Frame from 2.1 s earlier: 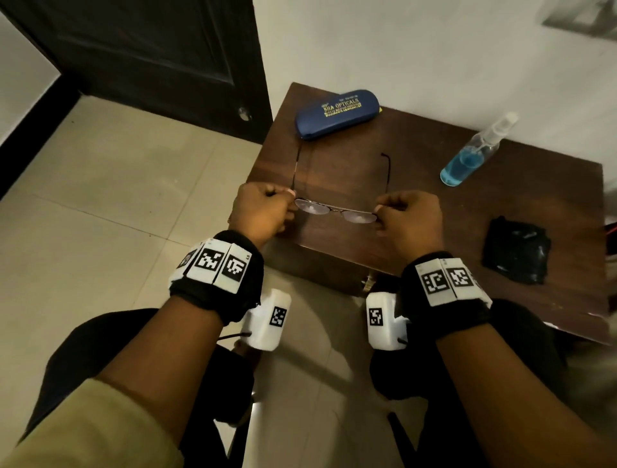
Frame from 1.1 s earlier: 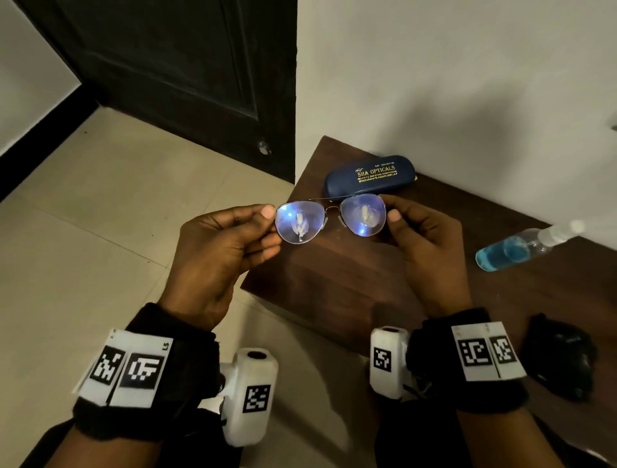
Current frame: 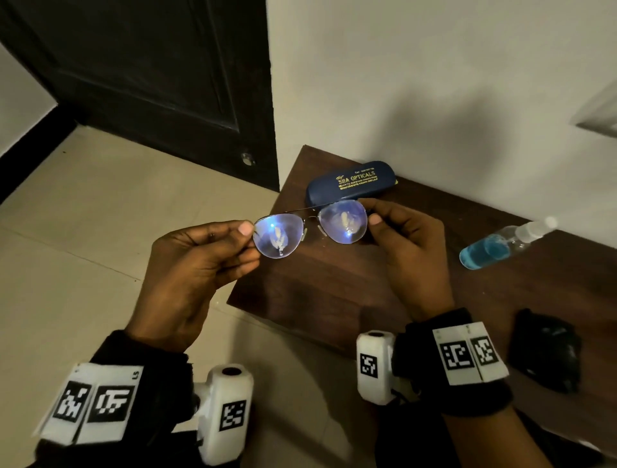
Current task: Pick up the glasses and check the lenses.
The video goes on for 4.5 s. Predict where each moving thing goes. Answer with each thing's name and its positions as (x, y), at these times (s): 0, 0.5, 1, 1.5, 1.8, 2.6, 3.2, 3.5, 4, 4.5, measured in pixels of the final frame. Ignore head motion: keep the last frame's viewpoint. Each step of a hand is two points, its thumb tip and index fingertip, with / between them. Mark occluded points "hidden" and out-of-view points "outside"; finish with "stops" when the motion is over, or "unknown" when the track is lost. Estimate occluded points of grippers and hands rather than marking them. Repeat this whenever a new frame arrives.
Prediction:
metal-framed glasses: (311, 226) (383, 235) (401, 238) (391, 239) (395, 239) (380, 214) (384, 218) (384, 219) (387, 232) (390, 231)
left hand: (253, 230)/(260, 226) (312, 226)/(317, 221) (333, 229)/(337, 223) (320, 223)/(327, 225) (323, 226)/(323, 213) (311, 222)/(314, 211) (319, 222)/(314, 213) (318, 223)/(314, 212) (316, 217)/(311, 193) (313, 218)/(318, 214)
right hand: (374, 215)/(362, 200) (446, 225)/(424, 221) (458, 228)/(435, 222) (449, 228)/(427, 223) (444, 218)/(435, 216) (426, 227)/(436, 213) (425, 228)/(428, 215) (425, 228)/(427, 215) (443, 219)/(443, 203) (446, 216)/(443, 207)

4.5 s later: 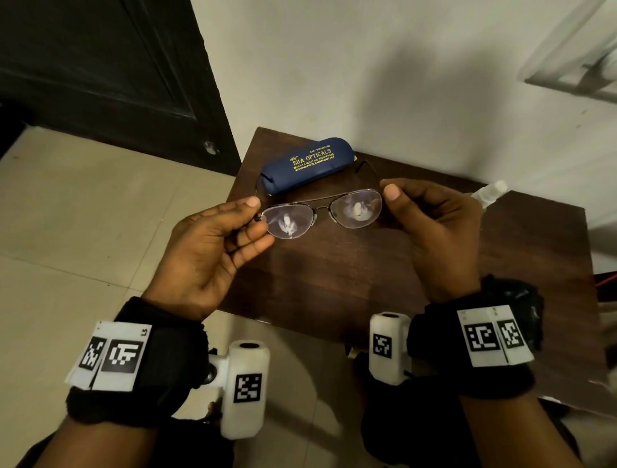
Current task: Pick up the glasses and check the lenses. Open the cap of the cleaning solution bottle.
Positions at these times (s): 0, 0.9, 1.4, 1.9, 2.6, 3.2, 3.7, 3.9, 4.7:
metal-framed glasses: (322, 210) (331, 210) (330, 211) (330, 252) (331, 285) (349, 277) stops
spray bottle of blue solution: (483, 198) (483, 198) (483, 198) (483, 198) (483, 198) (483, 198) (483, 198) (478, 211) (457, 223)
small clear bottle cap: (496, 188) (496, 188) (496, 188) (496, 188) (496, 188) (496, 188) (496, 188) (496, 185) (505, 222)
left hand: (252, 204)/(258, 199) (259, 206)/(267, 198) (259, 206)/(266, 200) (274, 233)/(277, 226) (288, 254)/(291, 251) (316, 242)/(314, 236) (448, 236)/(436, 202) (463, 224)/(448, 194) (427, 241)/(429, 202)
right hand: (390, 189)/(385, 180) (397, 185)/(391, 184) (396, 186)/(390, 187) (384, 233)/(382, 232) (374, 269)/(378, 260) (387, 264)/(395, 257) (518, 199)/(533, 183) (505, 188)/(532, 157) (508, 207)/(497, 216)

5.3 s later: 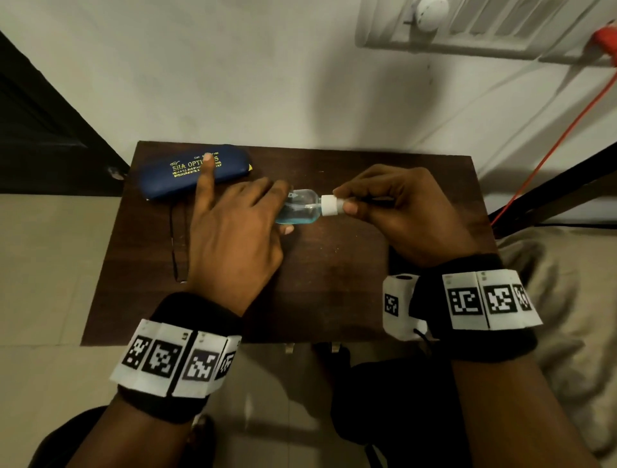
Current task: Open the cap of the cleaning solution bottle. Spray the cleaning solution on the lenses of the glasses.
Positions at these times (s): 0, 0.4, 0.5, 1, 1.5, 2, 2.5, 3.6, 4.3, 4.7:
metal-framed glasses: (179, 265) (179, 265) (179, 265) (179, 265) (179, 265) (179, 265) (203, 295) (149, 266) (140, 251) (144, 204)
spray bottle of blue solution: (301, 206) (286, 198) (295, 199) (323, 204) (319, 213) (317, 220) (312, 219) (298, 258) (270, 262) (276, 261)
small clear bottle cap: (344, 206) (361, 177) (360, 183) (364, 201) (354, 223) stops
left hand: (276, 231)/(277, 187) (287, 221)/(276, 182) (299, 220)/(281, 183) (338, 222)/(317, 194) (333, 232)/(311, 205) (278, 231)/(276, 208) (217, 271)/(204, 279) (194, 229)/(195, 252) (189, 218)/(198, 231) (187, 200)/(199, 196)
right hand: (343, 205)/(333, 189) (361, 176)/(347, 154) (360, 177)/(348, 164) (358, 204)/(354, 186) (353, 222)/(349, 214) (329, 212)/(344, 164) (302, 225)/(324, 175) (274, 264)/(290, 180) (256, 261)/(245, 202) (248, 258)/(265, 180)

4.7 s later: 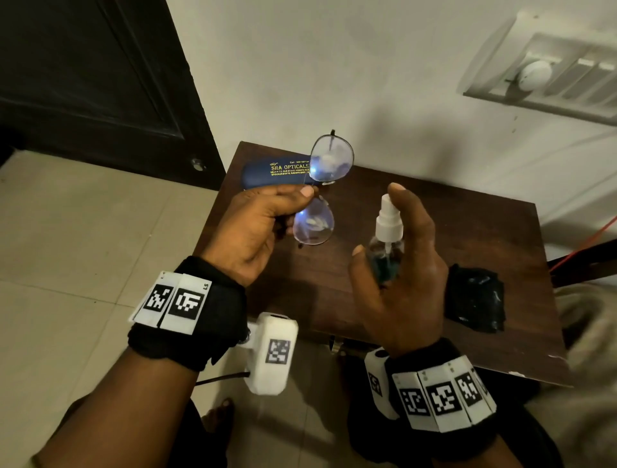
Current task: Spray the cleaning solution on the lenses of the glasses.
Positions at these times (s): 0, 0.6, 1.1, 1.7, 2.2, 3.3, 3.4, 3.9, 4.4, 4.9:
metal-framed glasses: (321, 188) (316, 181) (312, 173) (323, 210) (299, 210) (318, 240) (311, 234) (330, 255) (323, 257) (286, 257)
spray bottle of blue solution: (387, 253) (382, 248) (391, 245) (393, 254) (368, 272) (413, 239) (418, 241) (422, 246) (397, 248) (379, 257)
left hand: (308, 194)/(317, 193) (310, 196)/(317, 187) (308, 188)/(313, 176) (303, 204)/(296, 207) (280, 208)/(272, 214) (301, 240)/(298, 235) (297, 237)/(297, 229) (299, 273)/(313, 260) (317, 257)/(317, 255) (379, 285)/(369, 272)
right hand: (359, 248)/(397, 188) (364, 245)/(382, 195) (367, 243)/(400, 186) (367, 257)/(390, 198) (349, 275)/(346, 225) (394, 240)/(420, 185) (398, 239)/(424, 188) (404, 240)/(432, 196) (374, 243)/(405, 191) (375, 235)/(399, 209)

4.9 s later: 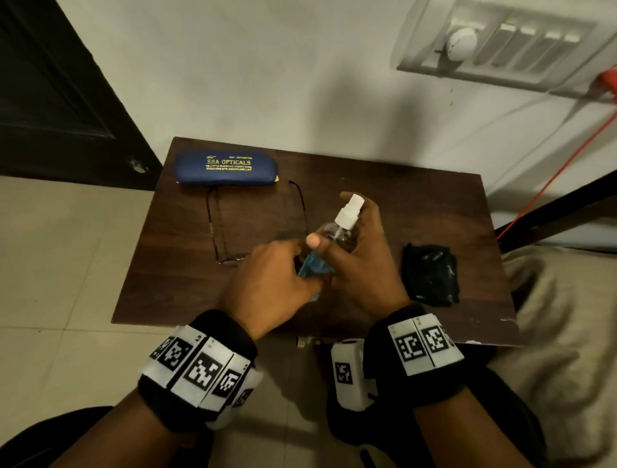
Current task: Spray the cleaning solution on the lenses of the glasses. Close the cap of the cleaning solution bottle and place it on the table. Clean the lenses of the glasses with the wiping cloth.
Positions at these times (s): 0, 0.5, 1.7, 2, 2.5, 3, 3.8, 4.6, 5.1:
metal-framed glasses: (241, 257) (241, 257) (241, 257) (241, 257) (241, 257) (241, 257) (288, 241) (286, 236) (186, 253)
spray bottle of blue solution: (326, 249) (328, 244) (341, 224) (359, 219) (393, 198) (387, 203) stops
small clear bottle cap: hidden (372, 227) (385, 200) (404, 192) (416, 172) (410, 176) stops
black wiping cloth: (430, 275) (430, 275) (430, 275) (430, 275) (430, 275) (430, 275) (351, 287) (321, 234) (165, 195)
blue glasses case: (226, 167) (226, 167) (226, 167) (226, 167) (226, 167) (226, 167) (226, 167) (226, 167) (206, 171)
left hand: (330, 277)/(319, 265) (334, 268)/(318, 252) (332, 251)/(320, 221) (356, 241)/(344, 220) (384, 216)/(382, 200) (375, 225)/(369, 226) (283, 248)/(276, 248) (272, 238)/(262, 245) (136, 250)/(146, 276)
right hand: (317, 226)/(341, 195) (356, 240)/(370, 221) (385, 207)/(383, 187) (404, 187)/(401, 178) (389, 214)/(392, 199) (421, 230)/(430, 217) (354, 267)/(356, 261) (343, 215)/(345, 201) (246, 193)/(236, 165)

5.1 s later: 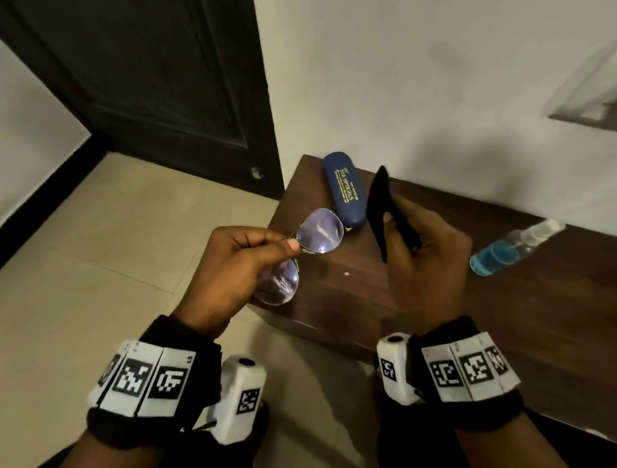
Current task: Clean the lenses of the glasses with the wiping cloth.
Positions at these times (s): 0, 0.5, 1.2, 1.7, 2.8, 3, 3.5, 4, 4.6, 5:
metal-framed glasses: (299, 255) (287, 243) (275, 256) (277, 243) (282, 225) (291, 227) (287, 241) (287, 246) (288, 231) (299, 212)
black wiping cloth: (384, 209) (318, 196) (301, 197) (313, 192) (321, 194) (322, 197) (322, 185) (319, 186) (321, 189) (335, 190)
blue glasses case: (345, 189) (345, 168) stops
left hand: (295, 244)/(296, 267) (287, 218)/(294, 231) (279, 226)/(283, 239) (289, 219)/(291, 228) (283, 206)/(293, 209) (287, 211)/(296, 217) (300, 216)/(299, 231) (304, 216)/(296, 236) (297, 211)/(303, 215) (296, 201)/(304, 206)
right hand: (391, 215)/(388, 189) (342, 229)/(322, 196) (321, 235)/(296, 213) (341, 226)/(317, 200) (335, 235)/(314, 209) (350, 226)/(331, 195) (338, 223)/(315, 199) (338, 226)/(313, 202) (352, 223)/(327, 194) (363, 221)/(344, 187)

